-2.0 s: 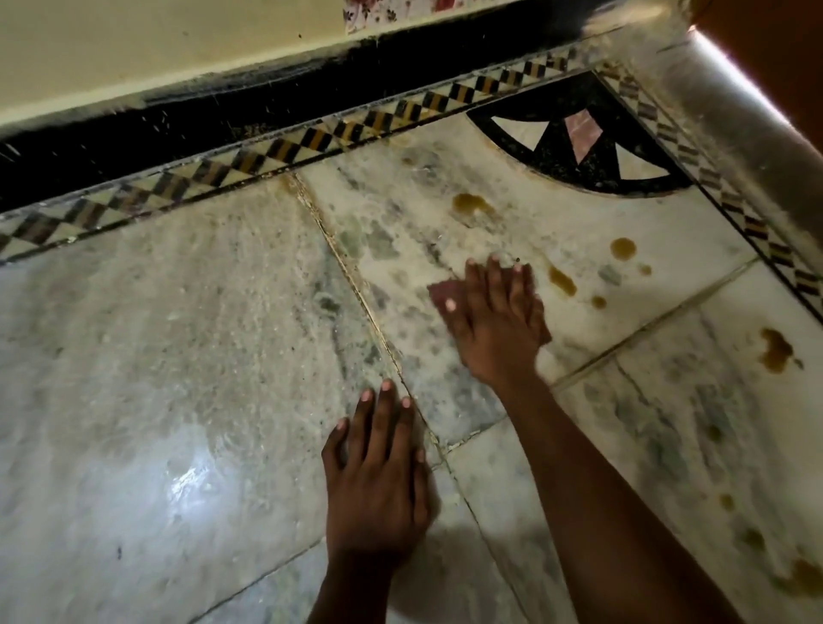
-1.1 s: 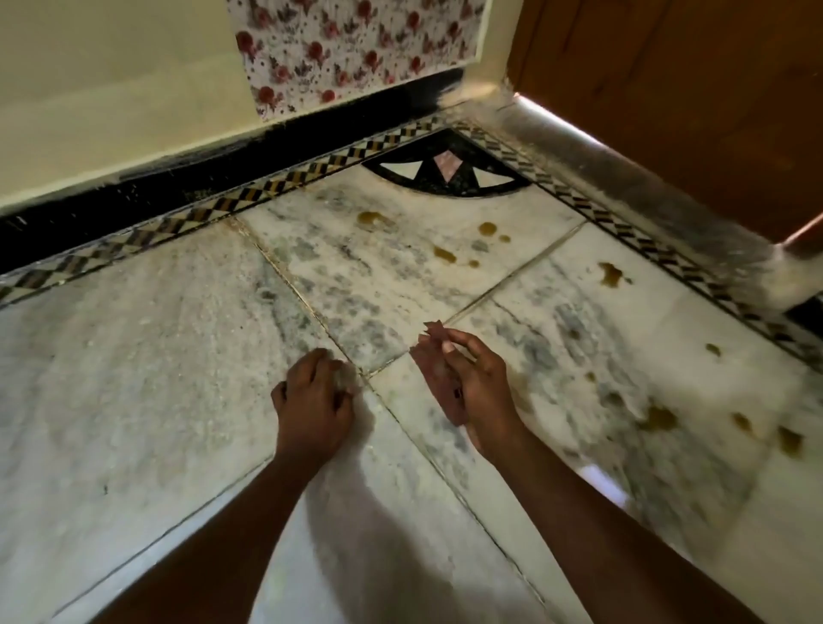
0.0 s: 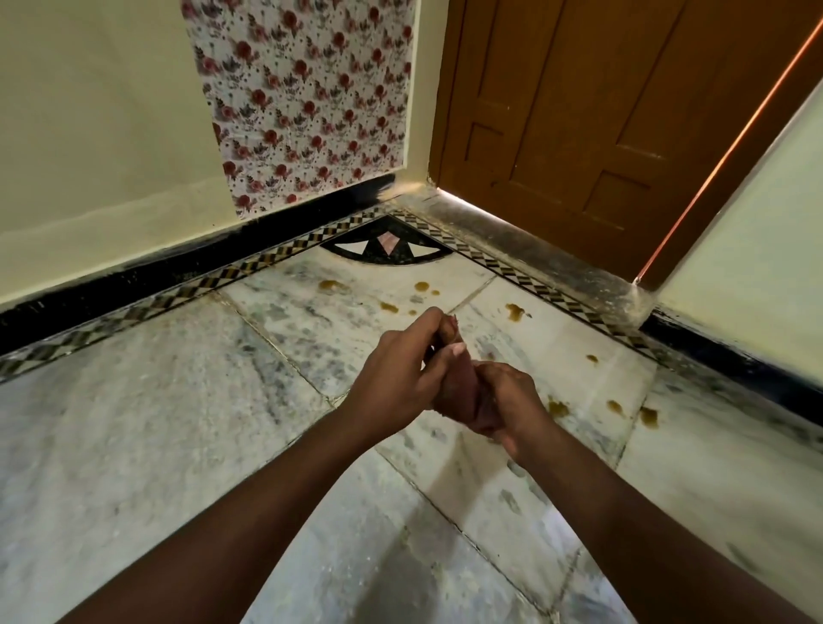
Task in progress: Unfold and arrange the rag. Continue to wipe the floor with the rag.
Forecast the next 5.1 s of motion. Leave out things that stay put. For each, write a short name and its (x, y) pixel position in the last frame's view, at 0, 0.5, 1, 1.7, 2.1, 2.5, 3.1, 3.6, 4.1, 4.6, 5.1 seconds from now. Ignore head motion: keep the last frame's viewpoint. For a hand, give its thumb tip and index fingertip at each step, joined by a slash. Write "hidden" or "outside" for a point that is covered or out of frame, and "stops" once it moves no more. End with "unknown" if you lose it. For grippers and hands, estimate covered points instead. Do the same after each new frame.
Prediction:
maroon rag: (463, 390) (442, 383) (454, 322) (460, 425) (470, 413) (454, 400) (431, 411) (397, 413) (369, 361) (355, 322) (362, 287)
left hand: (458, 343)/(447, 347) (429, 329)/(416, 332) (424, 285)/(421, 285) (414, 447)/(420, 421) (419, 367)/(428, 374) (423, 375)/(422, 367) (404, 398)/(409, 380) (376, 391)/(374, 383) (335, 355)/(330, 351) (272, 333)/(261, 320) (270, 340)/(263, 326)
right hand: (473, 368)/(462, 367) (495, 349)/(445, 372) (474, 336)/(485, 294) (455, 386)/(451, 366) (465, 390)/(464, 351) (478, 393)/(473, 365) (464, 416)/(465, 380) (427, 409)/(431, 392) (392, 370)/(398, 363) (338, 322)/(351, 308) (336, 278)/(359, 268)

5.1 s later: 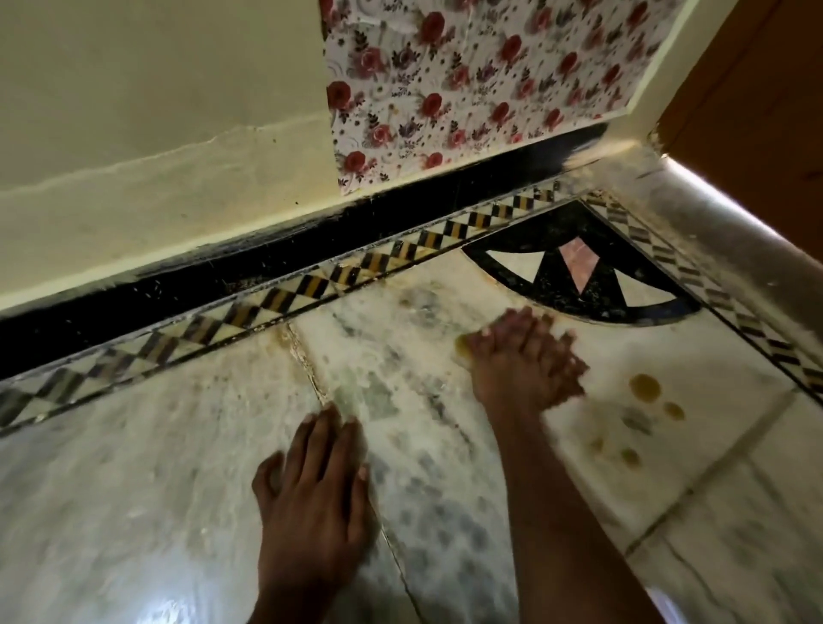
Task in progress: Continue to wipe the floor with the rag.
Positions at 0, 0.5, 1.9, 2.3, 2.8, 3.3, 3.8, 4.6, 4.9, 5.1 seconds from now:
maroon rag: (530, 360) (463, 293) (514, 431) (473, 450) (528, 503) (670, 584) (751, 589) outside outside outside
left hand: (358, 473)/(349, 424) (356, 472)/(346, 422) (354, 468)/(341, 425) (356, 466)/(343, 426) (358, 465)/(347, 425) (412, 488)/(383, 444) (537, 529)/(519, 473) (587, 608)/(570, 542) outside outside
right hand: (487, 334)/(528, 317) (425, 272)/(463, 252) (477, 434)/(493, 392) (433, 452)/(446, 399) (490, 510)/(498, 451) (623, 582)/(627, 515) (706, 578)/(709, 520) outside outside outside

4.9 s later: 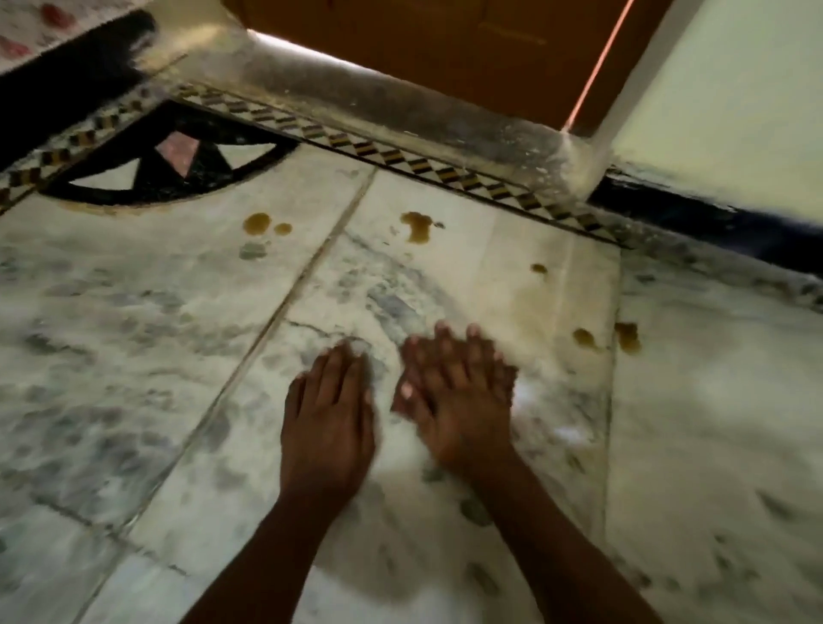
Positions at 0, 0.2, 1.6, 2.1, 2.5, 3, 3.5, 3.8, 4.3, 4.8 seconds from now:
maroon rag: (454, 380) (510, 414) (618, 468) (642, 414) (636, 396) (629, 419) (611, 391) (561, 308) (536, 308) (574, 357)
right hand: (416, 384)/(424, 338) (471, 415)/(483, 367) (559, 477)/(591, 417) (615, 429)/(660, 397) (650, 405)/(635, 396) (658, 419)/(691, 414) (596, 393)/(618, 354) (548, 299)/(571, 281) (518, 308)/(526, 283) (558, 356)/(579, 330)

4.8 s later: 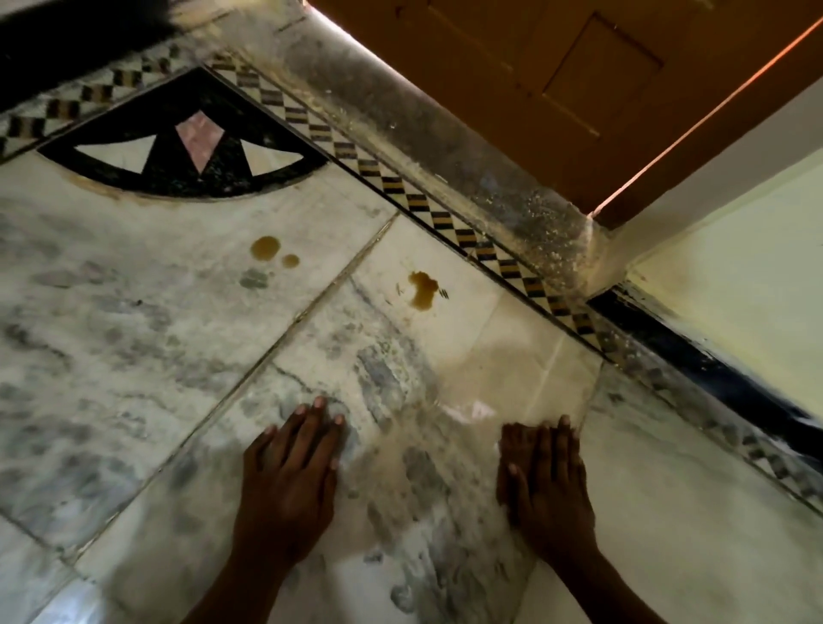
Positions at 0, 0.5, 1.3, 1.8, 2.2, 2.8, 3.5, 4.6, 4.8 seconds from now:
maroon rag: (530, 463) (483, 458) (560, 413) (582, 404) (564, 440) (529, 394) (452, 328) (412, 322) (394, 281)
left hand: (329, 459)/(335, 419) (331, 461)/(333, 417) (357, 452)/(347, 402) (362, 451)/(348, 400) (359, 452)/(347, 403) (323, 405)/(311, 364) (287, 368)/(277, 326) stops
right hand: (516, 462)/(542, 434) (477, 469)/(483, 423) (546, 401)/(569, 378) (569, 392)/(595, 375) (555, 443)/(571, 410) (517, 397)/(529, 361) (430, 325)/(450, 292) (397, 326)/(405, 289) (363, 279)/(379, 247)

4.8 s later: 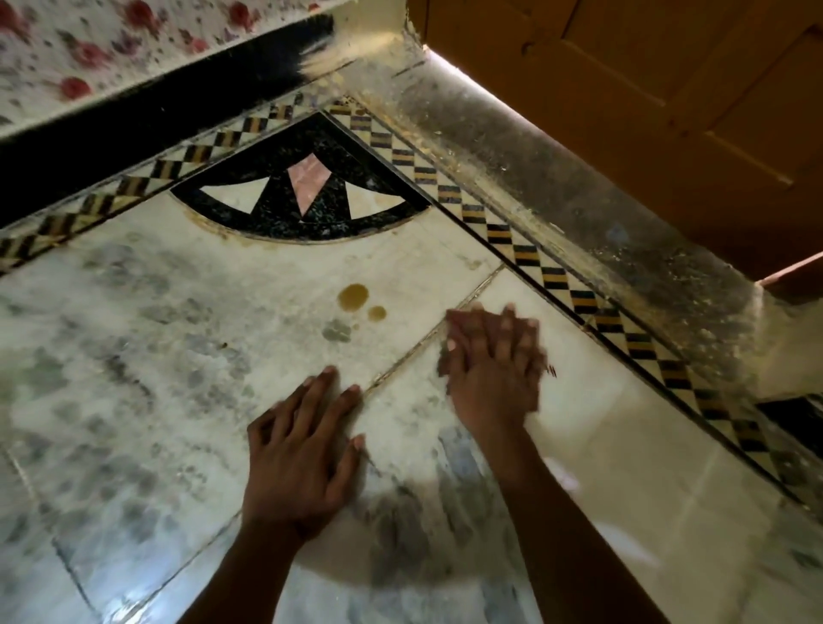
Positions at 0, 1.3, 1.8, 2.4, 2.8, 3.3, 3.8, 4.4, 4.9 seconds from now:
maroon rag: (491, 350) (443, 351) (419, 302) (346, 270) (383, 221) (343, 195) (306, 209) (315, 292) (386, 316)
left hand: (355, 440)/(351, 389) (262, 382)/(234, 330) (259, 380)/(233, 329) stops
right hand: (455, 344)/(477, 307) (412, 343)/(431, 304) (383, 293)/(406, 263) (318, 274)/(324, 239) (347, 208)/(375, 185) (299, 185)/(323, 163) (267, 205)/(283, 181) (287, 302)/(281, 266) (371, 329)/(367, 293)

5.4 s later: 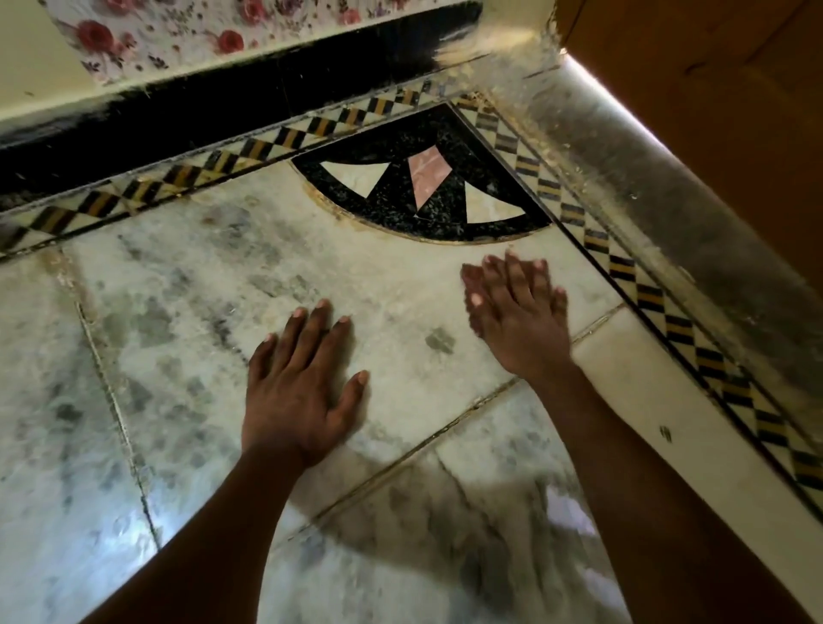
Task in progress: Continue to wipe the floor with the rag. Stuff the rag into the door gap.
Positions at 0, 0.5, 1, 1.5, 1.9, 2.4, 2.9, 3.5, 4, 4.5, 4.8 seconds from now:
maroon rag: (505, 296) (550, 347) (569, 425) (501, 500) hidden hidden hidden hidden hidden hidden hidden
left hand: (358, 371)/(341, 314) (359, 370)/(341, 316) (389, 430)/(378, 372) (425, 499)/(422, 438) unknown
right hand: (483, 297)/(496, 258) (525, 355)/(529, 315) (540, 422)/(563, 381) (515, 457)/(486, 428) unknown

